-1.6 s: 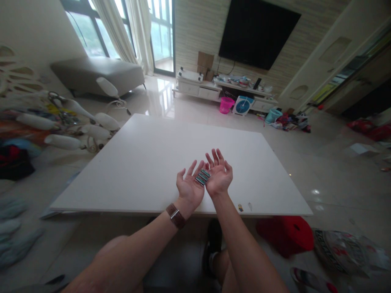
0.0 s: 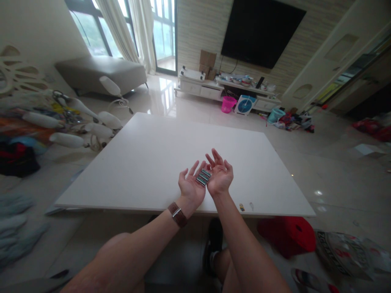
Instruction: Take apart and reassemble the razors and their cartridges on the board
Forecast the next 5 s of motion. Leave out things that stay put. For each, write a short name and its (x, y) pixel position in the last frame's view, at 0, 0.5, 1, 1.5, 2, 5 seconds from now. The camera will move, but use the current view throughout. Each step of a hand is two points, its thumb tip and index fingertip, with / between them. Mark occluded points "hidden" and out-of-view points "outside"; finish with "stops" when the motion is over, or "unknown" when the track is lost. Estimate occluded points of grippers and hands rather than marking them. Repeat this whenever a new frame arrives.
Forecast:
bunch of small dark cylindrical cartridges: (204, 177) (202, 174) (188, 172) (191, 211) (192, 221) (115, 179)
left hand: (190, 167)/(198, 161) (187, 166)/(195, 160) (176, 161)/(188, 152) unknown
right hand: (225, 160)/(215, 152) (223, 159)/(215, 152) (188, 179)/(188, 165) (187, 206)/(186, 192) (192, 225)/(197, 213) outside

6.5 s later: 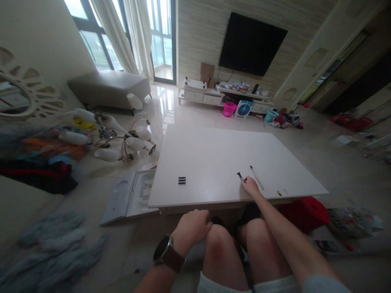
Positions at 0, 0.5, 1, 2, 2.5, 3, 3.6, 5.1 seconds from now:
black and silver razor: (241, 178) (204, 185) (207, 182) (218, 185) (220, 187) (222, 189) (223, 192) (224, 194)
slim white pen-like handle with dark tip: (257, 177) (257, 177) (257, 177) (192, 172) (188, 179) (191, 179) (190, 175) (190, 175)
left hand: (209, 223)/(208, 221) (202, 201)/(196, 192) (208, 191)/(208, 188) (219, 193)/(220, 194) (221, 196)/(222, 197) (221, 198)/(222, 198) (223, 200)/(224, 200) (224, 204)/(225, 202)
right hand: (241, 181)/(243, 182) (204, 184)/(207, 184) (223, 171)/(225, 171) (196, 183)/(195, 180) (191, 190)/(189, 187) (191, 193)/(190, 189) (186, 193)/(180, 185) (184, 194)/(184, 194)

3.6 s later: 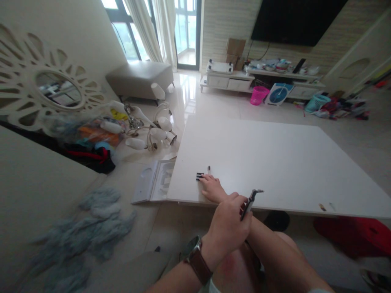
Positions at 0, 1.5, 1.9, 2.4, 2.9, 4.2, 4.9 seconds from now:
right hand: (204, 190)/(198, 180) (201, 190)/(201, 190) stops

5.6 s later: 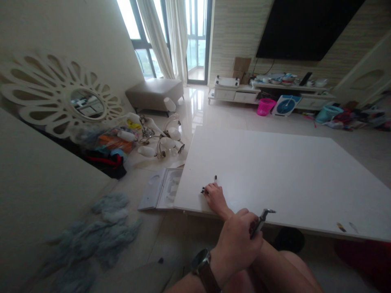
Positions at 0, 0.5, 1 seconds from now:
black and silver razor: (260, 221) (239, 203) (231, 200)
small dark cylindrical cartridge: (204, 188) (235, 174) (252, 185)
left hand: (257, 234)/(257, 233) (246, 217)/(244, 209) (239, 203)/(239, 199)
right hand: (206, 192)/(205, 194) (234, 175)/(238, 178) (250, 185)/(254, 184)

